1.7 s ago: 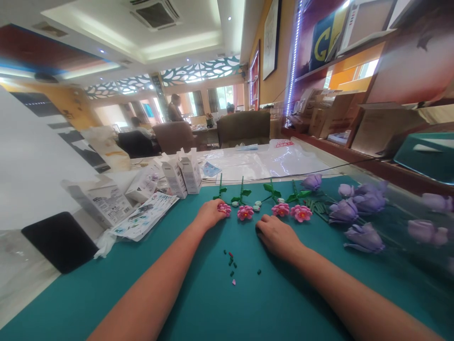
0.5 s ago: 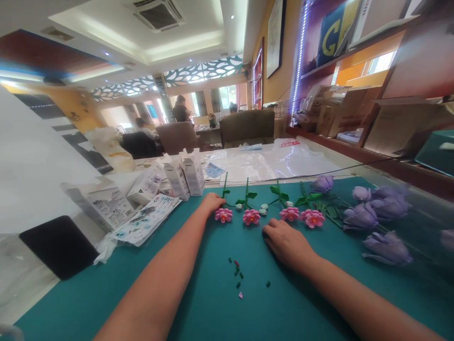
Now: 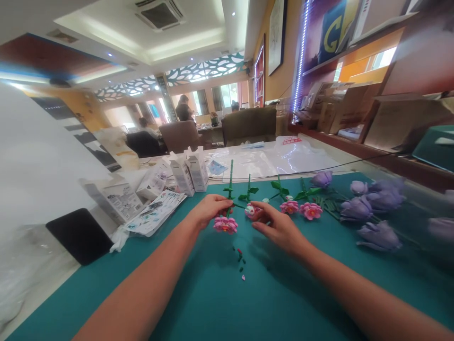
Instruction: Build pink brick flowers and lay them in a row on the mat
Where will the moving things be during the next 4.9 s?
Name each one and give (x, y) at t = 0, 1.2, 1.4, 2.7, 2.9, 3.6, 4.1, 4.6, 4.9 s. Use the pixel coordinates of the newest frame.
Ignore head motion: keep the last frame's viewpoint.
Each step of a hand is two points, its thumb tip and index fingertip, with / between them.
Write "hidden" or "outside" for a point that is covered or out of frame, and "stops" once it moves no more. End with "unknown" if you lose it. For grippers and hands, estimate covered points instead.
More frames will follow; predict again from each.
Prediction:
pink brick flower with green stem: (227, 216) (250, 240) (250, 243) (252, 247) (250, 237) (219, 207) (228, 204) stops
left hand: (236, 203)/(233, 210) (251, 219)/(250, 230) (251, 221)/(252, 232) (254, 232)/(253, 242) (249, 222)/(246, 229) (224, 200)/(222, 202) (233, 200)/(227, 201) (232, 200)/(228, 201) (217, 196)/(216, 201)
right hand: (256, 223)/(251, 205) (259, 222)/(262, 226) (258, 223)/(261, 228) (256, 228)/(258, 233) (253, 224)/(249, 215) (254, 233)/(246, 229) (250, 247)/(241, 251) (250, 249)/(241, 251) (249, 240)/(245, 244)

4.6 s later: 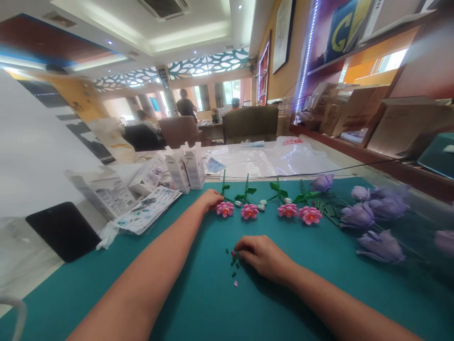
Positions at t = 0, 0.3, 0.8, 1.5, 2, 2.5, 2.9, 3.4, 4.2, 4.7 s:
clear plastic parts bag: hidden hidden hidden hidden hidden (157, 224) (150, 240) (166, 278) (191, 268) (184, 291)
pile of pink and green brick pieces: hidden hidden hidden hidden hidden hidden (147, 238) (162, 275) (189, 274) (180, 299)
left hand: (228, 200)/(223, 201) (213, 196)/(212, 200) (144, 244)/(151, 231) (132, 236)/(140, 229) (136, 234)/(149, 223) (144, 232)/(156, 225) (144, 229)/(151, 227) (160, 248)/(164, 251) (160, 277)/(164, 269) (144, 260)/(174, 247)
right hand: (244, 253)/(234, 255) (244, 243)/(239, 248) (249, 241)/(250, 245) (151, 234)/(153, 236) (142, 235)/(148, 234) (154, 237)/(156, 236) (169, 248)/(166, 243) (185, 304)/(181, 287) (211, 272)/(214, 260) (201, 270)/(204, 263)

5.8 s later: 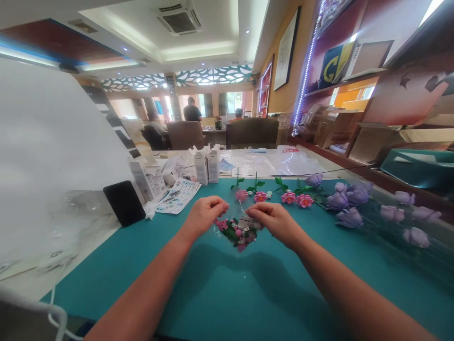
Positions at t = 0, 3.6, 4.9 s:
left hand: (230, 204)/(228, 213) (256, 223)/(255, 230) (241, 199)/(238, 208)
right hand: (248, 210)/(246, 214) (272, 222)/(270, 235) (238, 206)/(237, 219)

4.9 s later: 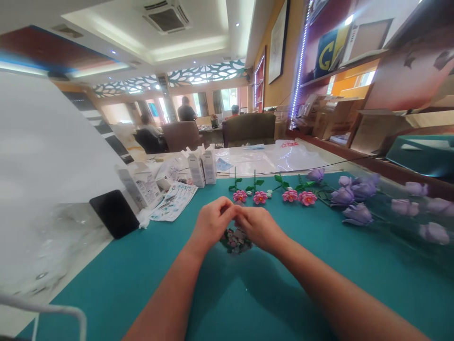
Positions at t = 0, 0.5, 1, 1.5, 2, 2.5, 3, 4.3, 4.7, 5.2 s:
clear plastic parts bag: (236, 238) (233, 241) (234, 239) (230, 238) (222, 237) (226, 234) (222, 235) (212, 238) (225, 219) (234, 211)
pile of pink and green brick pieces: (236, 240) (233, 243) (234, 240) (230, 240) (222, 237) (226, 237) (222, 236) (210, 240) (225, 220) (234, 212)
left hand: (236, 206)/(234, 216) (231, 205)/(229, 219) (235, 208)/(234, 217) (232, 208)/(230, 218) (223, 200)/(222, 209) (226, 212)/(225, 218) (218, 203)/(219, 212) (192, 196)/(192, 199) (200, 193)/(194, 197) (209, 198)/(211, 203)
right hand: (234, 213)/(234, 227) (233, 216)/(234, 228) (231, 224)/(227, 228) (230, 216)/(238, 230) (227, 220)/(224, 233) (229, 218)/(222, 222) (225, 222)/(216, 219) (221, 230)/(213, 224) (236, 212)/(233, 215) (247, 203)/(242, 204)

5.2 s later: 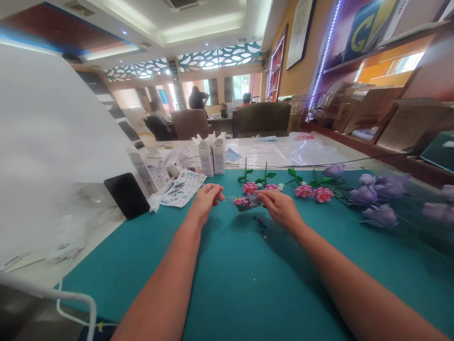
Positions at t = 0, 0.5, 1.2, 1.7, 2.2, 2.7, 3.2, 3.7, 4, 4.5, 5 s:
clear plastic parts bag: (245, 202) (249, 210) (256, 211) (257, 211) (255, 210) (255, 210) (255, 206) (255, 204) (253, 201) (253, 198) (253, 196)
pile of pink and green brick pieces: (245, 203) (249, 211) (255, 215) (256, 217) (254, 217) (255, 219) (253, 221) (252, 224) stops
left hand: (220, 186)/(223, 191) (234, 211)/(230, 213) (243, 220)/(241, 205) (243, 222)/(244, 209) (243, 218)/(243, 207) (242, 218)/(242, 212) (240, 217)/(240, 213) (241, 216)/(241, 211) (239, 213)/(239, 209) (238, 210)/(237, 206) (238, 207)/(235, 202)
right hand: (260, 195)/(254, 195) (262, 207)/(261, 210) (266, 221)/(264, 198) (268, 219)/(262, 200) (269, 214)/(261, 197) (271, 213)/(259, 195) (272, 203)/(266, 194) (272, 198)/(267, 188) (272, 196)/(267, 186) (271, 194)/(268, 182) (272, 191)/(269, 178)

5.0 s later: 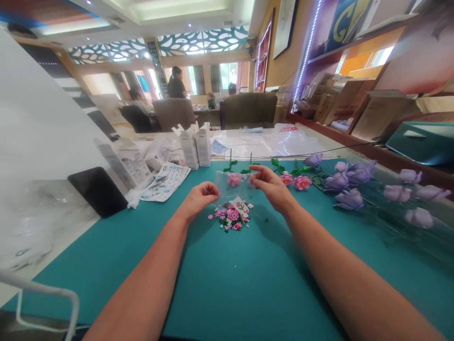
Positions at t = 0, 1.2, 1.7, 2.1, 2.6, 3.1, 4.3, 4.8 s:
clear plastic parts bag: (234, 187) (216, 195) outside (18, 238) (51, 208) (52, 203) stops
left hand: (219, 198)/(217, 194) (190, 194)/(192, 193) outside outside (54, 223)/(45, 222) (24, 215)/(33, 216) unknown
right hand: (252, 181)/(250, 169) (228, 201)/(228, 198) (208, 227)/(207, 227) (206, 227)/(207, 227) (198, 243)/(202, 239) (205, 242)/(207, 243) (205, 248)/(203, 247) (206, 247)/(204, 249)

